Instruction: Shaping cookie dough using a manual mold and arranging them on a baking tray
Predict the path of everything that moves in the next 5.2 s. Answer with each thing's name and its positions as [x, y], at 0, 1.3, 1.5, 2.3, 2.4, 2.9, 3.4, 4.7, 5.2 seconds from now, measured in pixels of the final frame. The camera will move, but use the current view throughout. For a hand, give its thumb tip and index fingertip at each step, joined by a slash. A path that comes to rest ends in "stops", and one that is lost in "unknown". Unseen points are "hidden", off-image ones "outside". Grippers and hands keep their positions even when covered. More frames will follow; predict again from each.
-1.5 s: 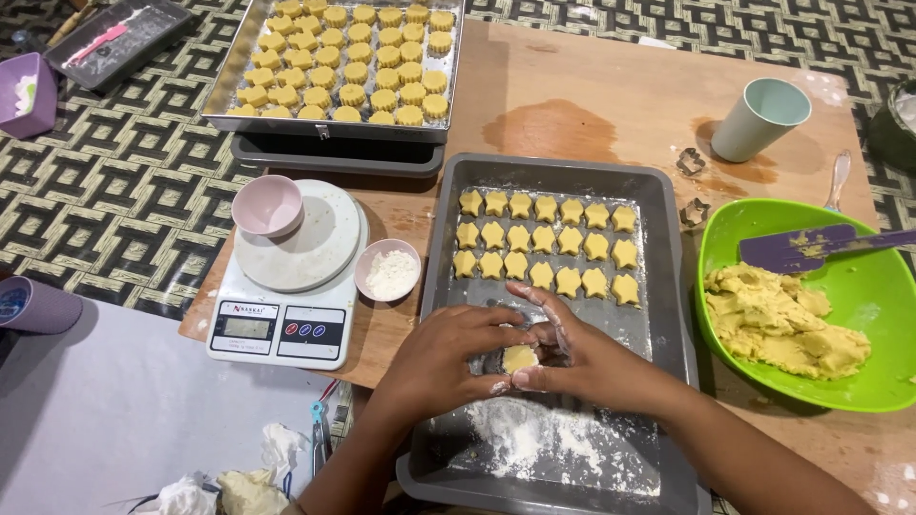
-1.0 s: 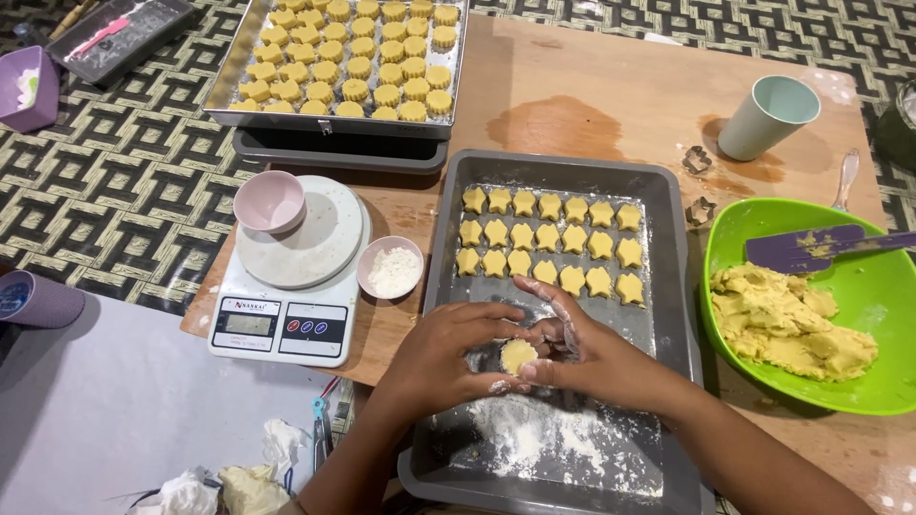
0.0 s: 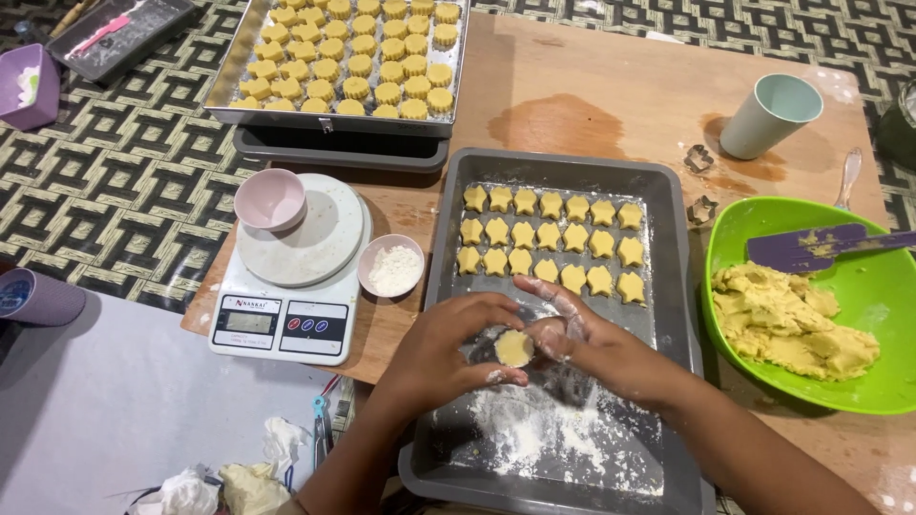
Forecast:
round fluted cookie mold filled with yellow dough: [514, 349] [492, 336] [495, 342] [500, 346] [498, 348] [495, 349] [499, 344] [492, 343] [492, 339]
left hand: [526, 384]/[522, 327] [504, 376]/[499, 320] [504, 383]/[500, 325] [492, 375]/[503, 331] [505, 388]/[503, 331] [505, 388]/[500, 331] [500, 383]/[502, 328] stops
right hand: [532, 331]/[530, 280] [519, 408]/[490, 336] [528, 413]/[495, 336] [520, 435]/[481, 355] [524, 420]/[492, 332] [523, 419]/[492, 332] [519, 427]/[487, 345] [520, 410]/[493, 332] [521, 408]/[496, 326]

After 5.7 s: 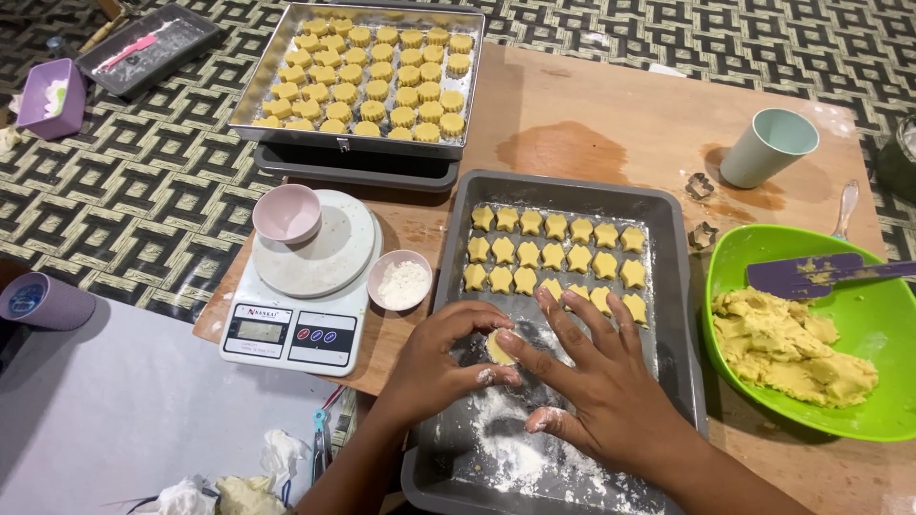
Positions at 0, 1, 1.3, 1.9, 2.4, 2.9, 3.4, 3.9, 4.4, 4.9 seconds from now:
round fluted cookie mold filled with yellow dough: [502, 346] [501, 344] [504, 345] [505, 351] [508, 369] stops
left hand: [513, 385]/[506, 332] [514, 383]/[507, 331] [514, 384]/[509, 333] [511, 392]/[510, 337] [516, 400]/[514, 352] [496, 399]/[511, 367] [511, 397]/[512, 347] [522, 406]/[516, 358] stops
right hand: [530, 419]/[507, 338] [530, 416]/[509, 329] [528, 429]/[502, 347] [525, 433]/[496, 351] [527, 433]/[500, 353] [521, 442]/[505, 377] [535, 427]/[531, 390] [541, 414]/[557, 408] stops

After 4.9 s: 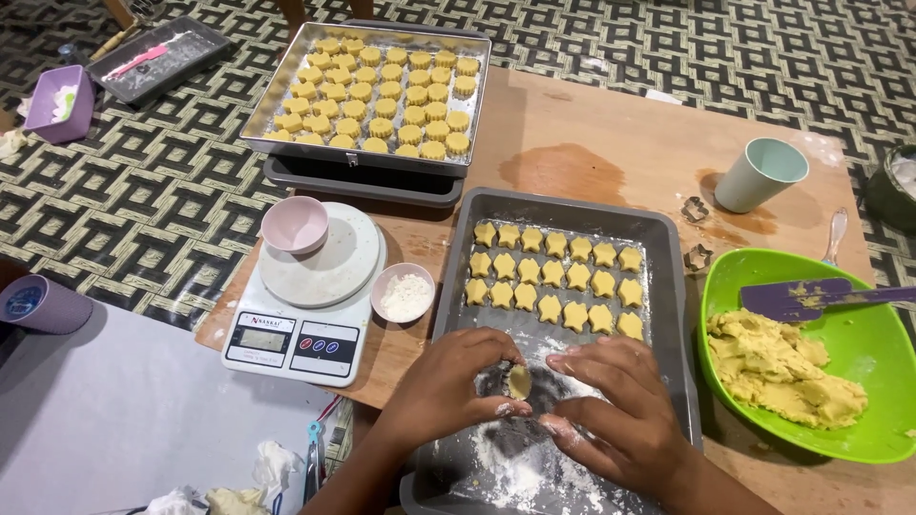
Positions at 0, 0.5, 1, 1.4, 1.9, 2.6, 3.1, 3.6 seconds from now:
round fluted cookie mold filled with yellow dough: [517, 382] [516, 381] [519, 383] [519, 378] [453, 373] [523, 417] [516, 405] [517, 410]
left hand: [523, 419]/[517, 373] [526, 416]/[516, 369] [520, 415]/[516, 364] [525, 410]/[520, 357] [460, 397]/[483, 353] [528, 462]/[534, 413] [524, 449]/[527, 395] [523, 458]/[528, 402]
right hand: [545, 426]/[558, 422] [576, 444]/[557, 410] [539, 414]/[534, 379] [550, 408]/[549, 354] [641, 436]/[732, 357] [595, 443]/[650, 356] [554, 416]/[544, 351] [569, 425]/[608, 331]

